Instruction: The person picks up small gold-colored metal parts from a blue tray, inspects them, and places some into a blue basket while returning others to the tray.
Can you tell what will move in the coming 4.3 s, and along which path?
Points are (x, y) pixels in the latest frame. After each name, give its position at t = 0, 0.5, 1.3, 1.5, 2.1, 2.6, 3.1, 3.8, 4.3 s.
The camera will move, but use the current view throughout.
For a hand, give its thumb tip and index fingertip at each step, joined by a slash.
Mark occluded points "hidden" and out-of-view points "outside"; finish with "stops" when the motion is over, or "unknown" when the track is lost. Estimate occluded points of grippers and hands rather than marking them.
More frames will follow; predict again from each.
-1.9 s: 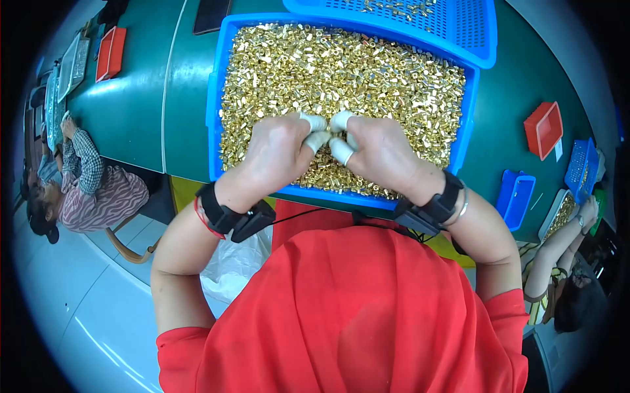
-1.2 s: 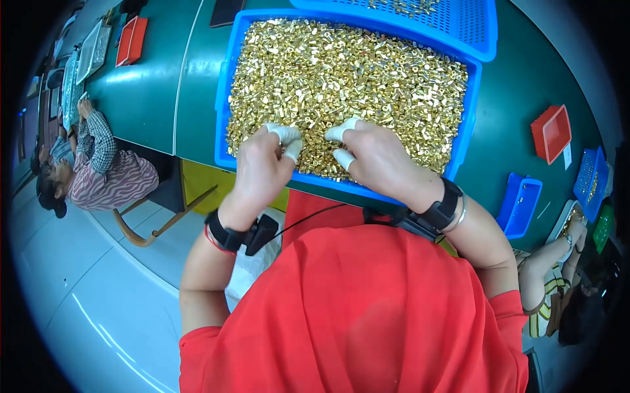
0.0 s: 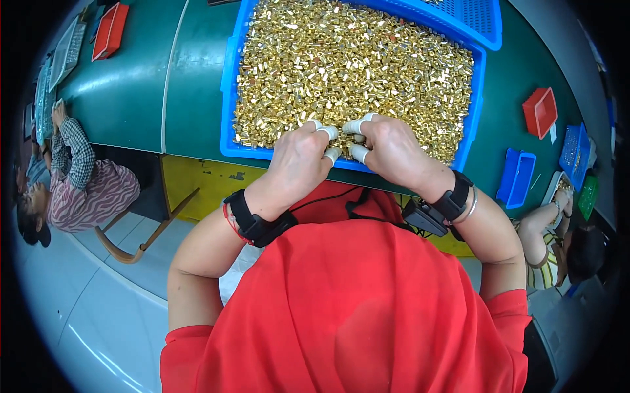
small gold metal part: hidden hidden (346, 137) (385, 48) hidden hidden hidden hidden hidden
left hand: (329, 152)/(327, 141) (333, 150)/(330, 143) (329, 144)/(331, 136) (364, 64)/(366, 50) (321, 166)/(319, 155) (317, 158)/(313, 150) (313, 154)/(305, 150) (314, 149)/(310, 145) (314, 150)/(310, 147)
right hand: (360, 146)/(351, 131) (357, 148)/(354, 132) (350, 150)/(349, 133) (388, 60)/(393, 47) (352, 162)/(347, 153) (347, 154)/(345, 146) (343, 149)/(341, 141) (341, 144)/(343, 138) (355, 114)/(351, 101)

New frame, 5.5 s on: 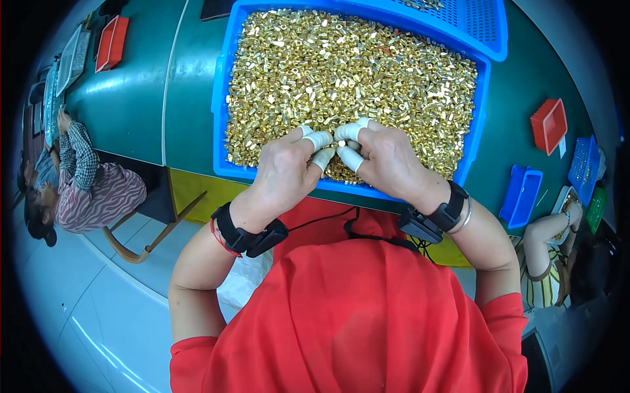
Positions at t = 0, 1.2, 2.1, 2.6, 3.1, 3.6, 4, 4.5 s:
small gold metal part: hidden hidden hidden hidden (250, 158) (300, 102) (388, 11) (325, 50)
small gold metal part: hidden hidden hidden hidden (242, 159) (289, 98) hidden hidden
left hand: (321, 155)/(325, 141) (260, 62)/(247, 50) (236, 167)/(235, 165) (238, 164)/(233, 168) (229, 172)/(229, 167) (266, 109)/(270, 100) (334, 10)/outside (268, 96)/(274, 75)
right hand: (347, 150)/(342, 134) (388, 93)/(380, 80) (265, 154)/(260, 144) (264, 157)/(264, 152) (259, 163)/(258, 155) (308, 108)/(305, 90) (392, 5)/(381, 5) (330, 44)/(313, 41)

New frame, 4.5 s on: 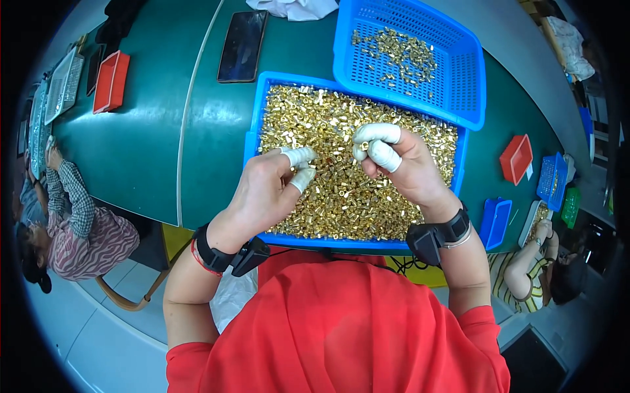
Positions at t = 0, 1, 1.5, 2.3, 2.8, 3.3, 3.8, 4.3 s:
small gold metal part: (364, 146) (368, 122) (386, 104) hidden hidden hidden hidden hidden
small gold metal part: hidden hidden hidden hidden hidden hidden (323, 149) (338, 161)
left hand: (307, 174)/(311, 155) (277, 170)/(281, 154) (280, 162)/(283, 147) (310, 152)/(313, 134) (313, 153)/(319, 133) (308, 154)/(302, 150) (308, 155)/(307, 148) (333, 170)/(332, 156)
right hand: (370, 143)/(354, 136) (378, 123)/(358, 98) (399, 100)/(376, 97) (352, 152)/(348, 137) (340, 159)/(339, 143) (336, 157)/(336, 146) (328, 157)/(329, 146) (343, 169)/(342, 158)

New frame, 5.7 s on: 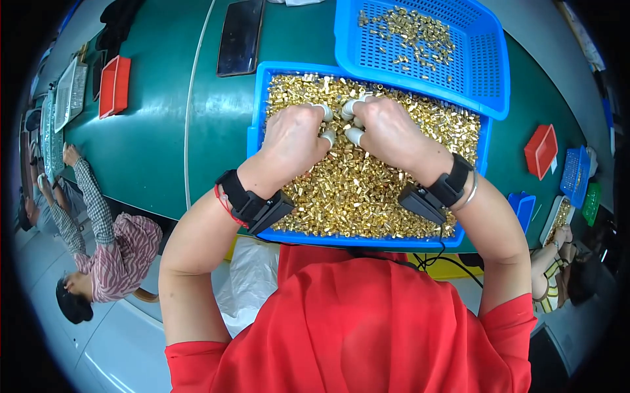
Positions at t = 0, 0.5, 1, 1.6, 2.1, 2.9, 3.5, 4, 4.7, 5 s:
small gold metal part: hidden hidden hidden (334, 136) (374, 151) (387, 131) (405, 72) (408, 92) hidden hidden
small gold metal part: hidden hidden hidden (342, 139) (385, 152) (396, 128) (432, 86) (424, 98) (415, 102) hidden
left hand: (324, 135)/(318, 124) (323, 141)/(316, 134) (321, 142)/(313, 137) (329, 143)/(326, 130) (370, 158)/(371, 144) (383, 135)/(385, 116) (408, 82)/(411, 64) (406, 96)/(410, 84) (403, 104)/(418, 91) (421, 68)/(440, 53)
right hand: (355, 129)/(351, 119) (352, 137)/(354, 127) (347, 137)/(349, 128) (351, 148)/(351, 135) (388, 159)/(378, 146) (398, 137)/(391, 120) (429, 96)/(426, 72) (419, 109)/(420, 87) (412, 110)/(410, 92) (434, 72)/(437, 43)

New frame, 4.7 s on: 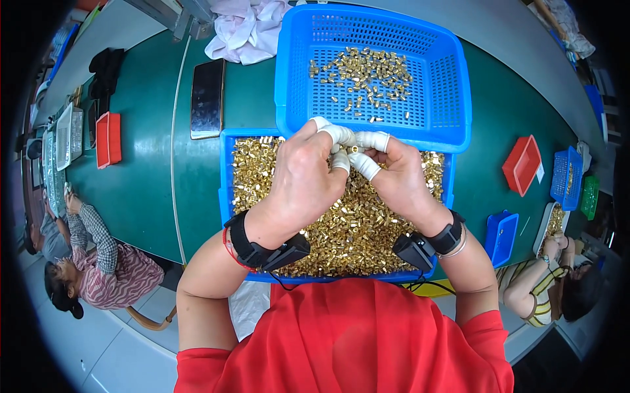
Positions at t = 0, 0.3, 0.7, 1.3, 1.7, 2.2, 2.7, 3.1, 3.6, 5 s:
left hand: (336, 155)/(347, 141) (341, 120)/(355, 103) (290, 176)/(295, 162) (312, 185)/(311, 178) (316, 187)/(316, 180) (317, 188)/(319, 179) (327, 122)/(331, 102) (309, 191)/(312, 178) (311, 197)/(309, 188) (319, 131)/(328, 113)
right hand: (351, 158)/(348, 141) (363, 119)/(364, 89) (341, 183)/(335, 166) (337, 178)/(333, 167) (342, 181)/(339, 174) (341, 187)/(338, 176) (365, 126)/(362, 109) (338, 189)/(334, 177) (338, 192)/(337, 183) (352, 121)/(349, 100)

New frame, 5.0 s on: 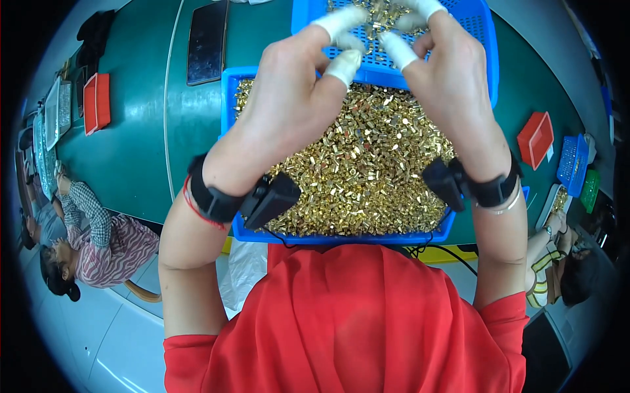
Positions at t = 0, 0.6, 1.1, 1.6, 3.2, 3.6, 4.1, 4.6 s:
small gold metal part: hidden hidden hidden hidden hidden hidden (319, 143) (333, 145)
left hand: (344, 67)/(356, 49) (338, 148)/(344, 132) (338, 148)/(342, 136) (334, 150)/(338, 143) (306, 157)/(305, 145) (302, 157)/(299, 149) (303, 157)/(298, 150) (312, 154)/(310, 147)
right hand: (383, 60)/(382, 36) (369, 148)/(364, 131) (367, 152)/(369, 139) (368, 155)/(366, 136) (336, 155)/(327, 137) (331, 152)/(327, 136) (327, 154)/(327, 142) (339, 152)/(337, 139)

